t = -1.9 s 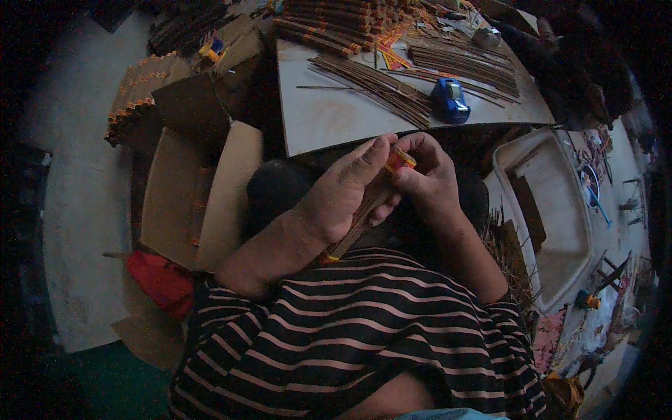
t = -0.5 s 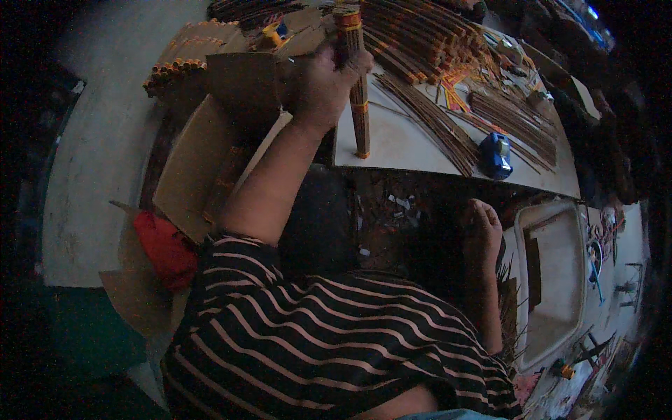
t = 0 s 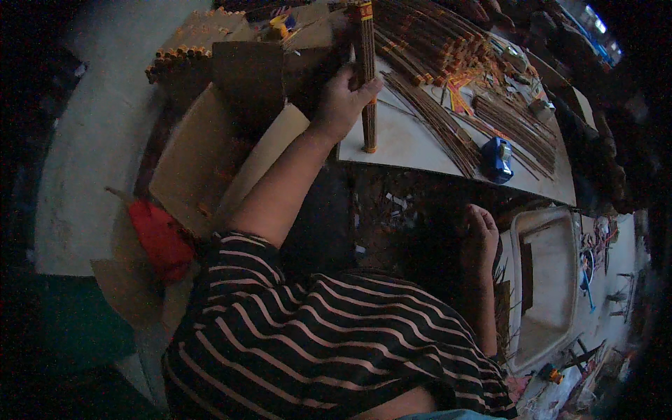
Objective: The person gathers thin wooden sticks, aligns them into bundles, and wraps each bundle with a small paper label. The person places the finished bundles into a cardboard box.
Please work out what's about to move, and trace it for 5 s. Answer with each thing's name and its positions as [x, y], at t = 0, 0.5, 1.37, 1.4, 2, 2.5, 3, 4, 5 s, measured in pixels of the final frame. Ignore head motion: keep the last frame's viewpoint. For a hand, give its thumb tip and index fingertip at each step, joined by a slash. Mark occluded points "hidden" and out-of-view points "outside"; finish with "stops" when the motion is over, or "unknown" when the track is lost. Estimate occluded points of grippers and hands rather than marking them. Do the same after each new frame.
stick bundle with red and yellow paper label: [368, 82] [230, 104] [229, 166] [228, 166] [224, 182] hidden hidden hidden hidden
left hand: [378, 83]/[372, 81] [234, 63]/[222, 68] [230, 171]/[231, 164] [227, 171]/[228, 164] [230, 183]/[228, 180] [223, 163]/[219, 158] [351, 109]/[353, 100] [433, 142]/[433, 140] [430, 142]/[430, 140]
right hand: [474, 209]/[470, 208] [462, 209]/[463, 202] [411, 189]/[412, 182] [410, 187]/[411, 181] [409, 184]/[412, 189] [416, 192]/[417, 193] [508, 180]/[508, 177] [514, 134]/[518, 131] [518, 135]/[521, 133]

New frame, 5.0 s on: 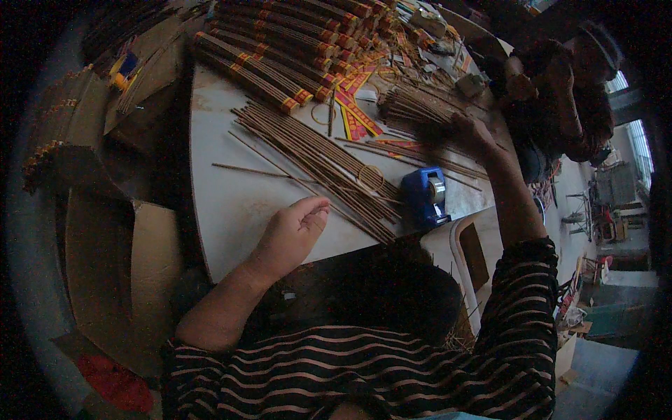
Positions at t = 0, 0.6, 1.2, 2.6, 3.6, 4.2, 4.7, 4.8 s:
bunch of thin unwrapped wooden sticks: [441, 115] [458, 99] [290, 228] [231, 158] [252, 221] [239, 216] stops
left hand: [326, 215]/[325, 204] [326, 214]/[325, 199] [267, 186]/[298, 175] [274, 171]/[268, 135] [217, 194]/[233, 141] [213, 210]/[235, 148] [212, 218]/[227, 150] [212, 215]/[227, 152]
right hand: [450, 131]/[453, 126] [472, 111]/[473, 106] [315, 276]/[321, 271] [268, 235]/[262, 218] [304, 265]/[290, 268] [302, 254]/[282, 261] [296, 269]/[279, 265] [294, 276]/[280, 262]

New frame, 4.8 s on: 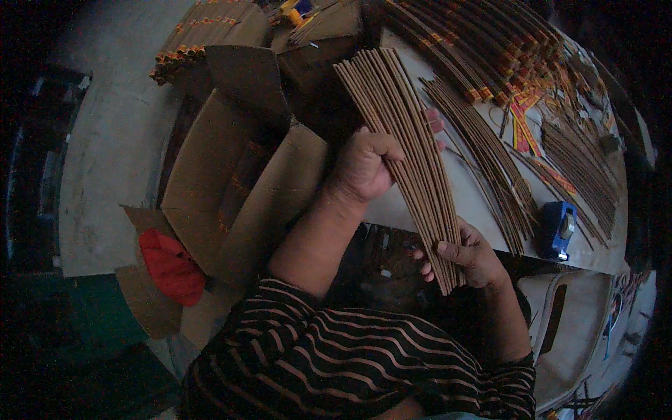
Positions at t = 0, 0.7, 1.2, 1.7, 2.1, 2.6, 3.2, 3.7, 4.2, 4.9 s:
bunch of thin unwrapped wooden sticks: [413, 167] [409, 154] [414, 166] [413, 169] [412, 169] [413, 178] [418, 178] [420, 171] [420, 183] [418, 173]
left hand: [399, 152]/[425, 108] [423, 147]/[411, 118] [418, 152]/[427, 115] [412, 159]/[433, 121] [409, 161]/[429, 119] [408, 152]/[429, 121] [422, 128]/[426, 134] [428, 121]/[423, 141] [419, 113]/[419, 134] [424, 113]/[416, 132]
right hand: [439, 242]/[427, 226] [440, 244]/[449, 195] [447, 233]/[431, 229] [452, 228]/[430, 228] [456, 224]/[429, 227] [456, 224]/[431, 220] [421, 256]/[418, 242] [420, 245]/[423, 234] [420, 252]/[421, 246] [419, 245]/[424, 233]

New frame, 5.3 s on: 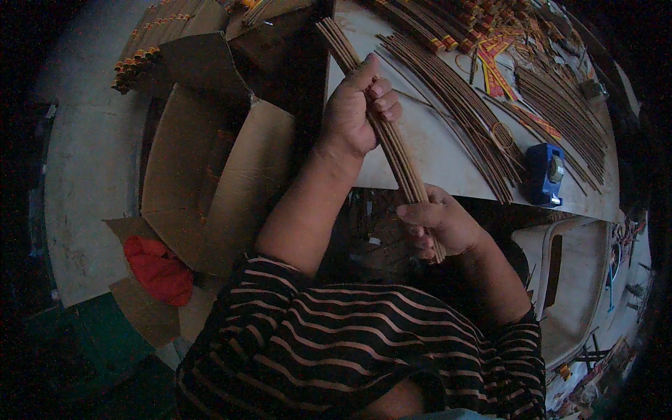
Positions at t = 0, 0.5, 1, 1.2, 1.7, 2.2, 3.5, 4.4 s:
bunch of thin unwrapped wooden sticks: [387, 133] [386, 135] [384, 130] [390, 138] [408, 77] [418, 85] [354, 144] [359, 150]
left hand: [370, 58]/[370, 80] [375, 60]/[375, 82] [378, 63]/[376, 85] [374, 63]/[377, 84] [475, 82]/[438, 85] [460, 100]/[430, 107] [355, 93]/[350, 122] [343, 90]/[350, 116]
right hand: [399, 211]/[396, 209] [397, 213]/[394, 203] [397, 211]/[397, 199] [402, 222]/[397, 213] [377, 148]/[385, 122] [386, 144]/[392, 125] [361, 215]/[370, 210] [395, 218]/[400, 216]

